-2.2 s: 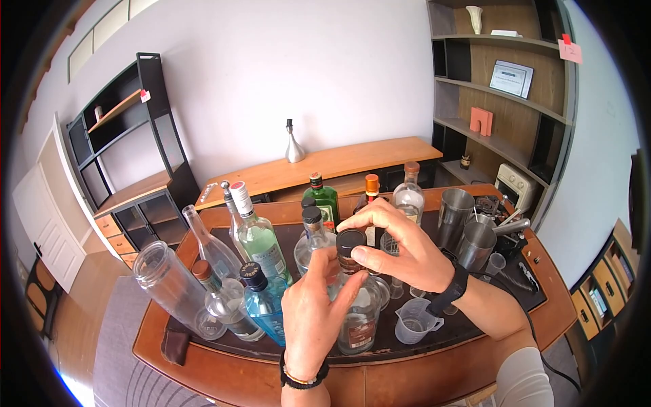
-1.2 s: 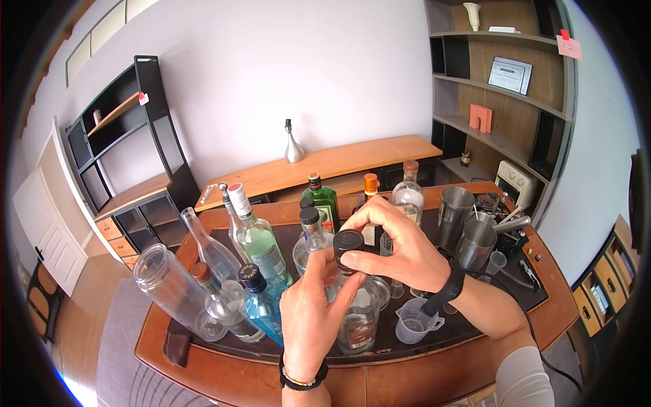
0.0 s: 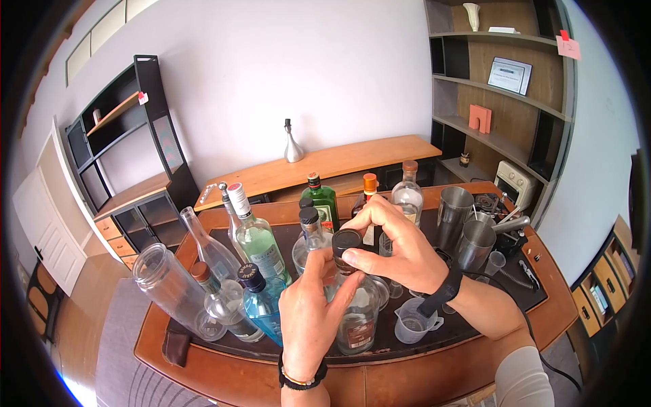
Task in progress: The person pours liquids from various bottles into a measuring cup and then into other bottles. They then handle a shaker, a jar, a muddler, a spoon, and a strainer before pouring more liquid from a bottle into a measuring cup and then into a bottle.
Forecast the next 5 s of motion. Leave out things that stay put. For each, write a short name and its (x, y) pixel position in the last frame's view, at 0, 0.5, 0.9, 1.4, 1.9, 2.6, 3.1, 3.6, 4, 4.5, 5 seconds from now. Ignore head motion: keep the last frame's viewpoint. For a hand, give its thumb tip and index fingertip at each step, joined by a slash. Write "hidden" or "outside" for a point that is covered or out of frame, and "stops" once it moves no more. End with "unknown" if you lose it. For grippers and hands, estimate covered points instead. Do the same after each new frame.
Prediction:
clear liquor bottle with black cap and maroon label: (355, 305) (355, 305) (355, 305) (356, 305) (356, 304) (355, 303) (357, 306) (385, 205) (361, 174) (351, 203) (352, 216)
right hand: (347, 258)/(351, 238) (348, 257)/(347, 236) (346, 258)/(348, 234) (346, 257)/(346, 234) (346, 257)/(349, 238) (351, 279)/(344, 243) (349, 310)/(345, 260) (383, 139)/(378, 92) (345, 128)/(353, 100) (338, 171)/(342, 148) (338, 187)/(345, 165)

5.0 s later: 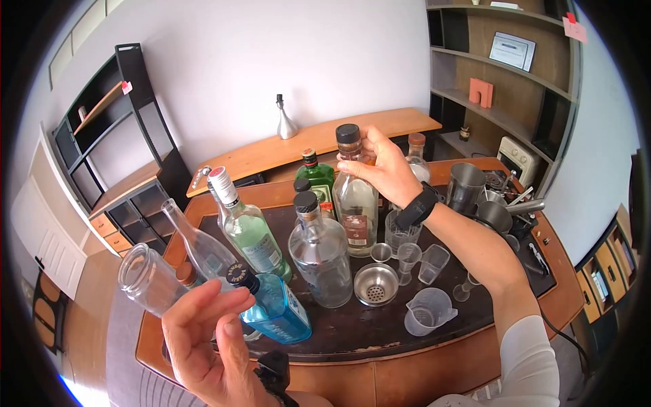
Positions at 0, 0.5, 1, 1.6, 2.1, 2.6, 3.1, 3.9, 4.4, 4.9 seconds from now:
clear glass bottle with small blue-and-white label: (224, 218) (224, 218) (224, 218) (224, 218) (224, 218) (224, 218) (224, 218) (224, 218) (234, 213) (243, 208)
left hand: (226, 313)/(207, 283) (229, 308)/(209, 280) (190, 320)/(182, 290) (208, 335)/(197, 303) (370, 326)/(359, 328) (374, 293)/(363, 310) (374, 310)/(365, 323) (217, 182)/(190, 170) (218, 185)/(218, 186) (218, 181)/(216, 187)
right hand: (340, 165)/(346, 139) (338, 173)/(343, 148) (345, 173)/(351, 146) (478, 278)/(471, 259) (516, 305)/(510, 292) (519, 290)/(516, 274) (507, 284)/(504, 267) (502, 277)/(496, 266) stops

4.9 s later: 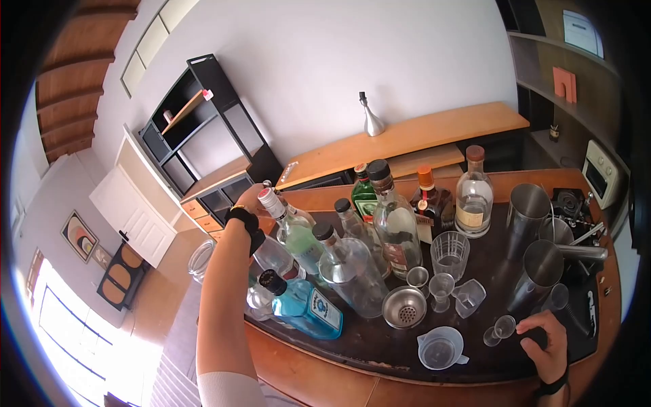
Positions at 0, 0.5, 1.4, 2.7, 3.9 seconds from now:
clear glass bottle with small blue-and-white label: (299, 217) (299, 217) (211, 159) (404, 393) (424, 372)
chrome bottle stopper with ball top: (267, 185) (268, 186) (159, 108) (337, 373) (383, 332)
left hand: (279, 191)/(279, 195) (280, 195)/(277, 200) (174, 110)/(172, 121) outside/(367, 379) (325, 300)/(325, 295)
right hand: (522, 345)/(524, 328) (520, 346)/(521, 329) (526, 342)/(527, 329) outside/(444, 359) outside/(445, 360)

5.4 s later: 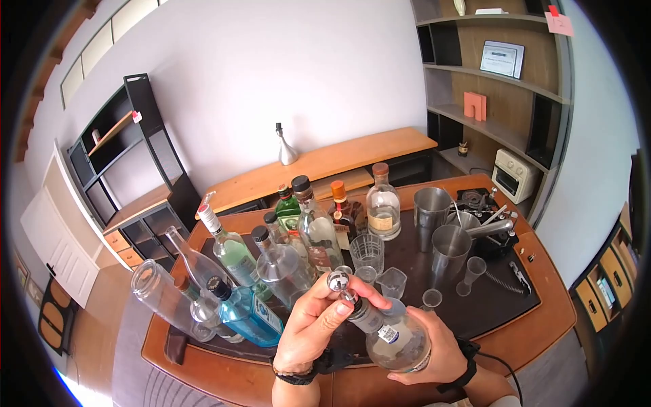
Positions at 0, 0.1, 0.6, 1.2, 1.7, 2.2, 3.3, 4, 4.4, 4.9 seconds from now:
clear glass bottle with small blue-and-white label: (393, 335) (393, 335) (395, 336) (395, 337) (453, 309) (453, 317) (480, 304) (479, 300) (481, 301) (475, 317)
chrome bottle stopper with ball top: (344, 288) (343, 288) (346, 300) (343, 300) (219, 295) (230, 288) (256, 280) (253, 283) (255, 282) (260, 279)
left hand: (349, 302)/(363, 290) (349, 300)/(364, 288) (352, 314)/(373, 291) (352, 314)/(362, 296) (193, 302)/(212, 276) (206, 304)/(223, 270) (243, 289)/(249, 262) (244, 294)/(247, 266) (246, 293)/(249, 265) (270, 283)/(258, 265)
right hand: (390, 379)/(410, 310) (390, 379)/(410, 310) (392, 377)/(414, 309) (393, 376)/(415, 309) (445, 347)/(471, 285) (466, 343)/(472, 295) (501, 330)/(493, 286) (507, 328)/(489, 285) (502, 328)/(495, 282) (447, 365)/(484, 293)

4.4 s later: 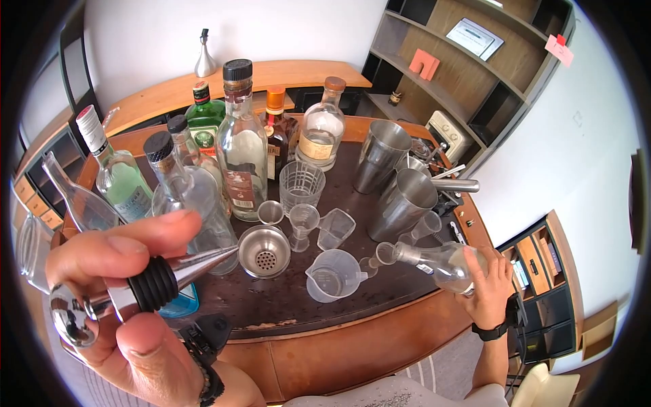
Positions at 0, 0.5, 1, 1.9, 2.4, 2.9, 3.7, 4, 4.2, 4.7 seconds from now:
clear glass bottle with small blue-and-white label: (448, 265) (458, 286) (292, 326) (258, 297) (258, 296) (268, 301) stops
chrome bottle stopper with ball top: (150, 286) (161, 270) (151, 306) (199, 247) (126, 327) (236, 248) (122, 319) (99, 322) (97, 320) (131, 296)
clear plastic double-ended jigger: (377, 259) (377, 259) (377, 259) (377, 259) (377, 259) (377, 259) (404, 240) (317, 247) (276, 244) (265, 242)
left hand: (138, 351)/(131, 224) (190, 287)/(151, 227) (183, 327)/(143, 261) (233, 257)/(206, 236) (98, 343)/(121, 261) (256, 253)/(244, 241) (130, 349)/(128, 261) (101, 350)/(103, 267) (116, 348)/(99, 273) (183, 309)/(150, 260)
right hand: (461, 294)/(469, 247) (423, 339)/(463, 259) (301, 377)/(302, 279) (269, 348)/(271, 264) (269, 344)/(281, 260) (403, 310)/(422, 261) (398, 257)/(400, 237) (340, 260)/(327, 214) (316, 232)/(286, 198) (306, 219)/(265, 190)

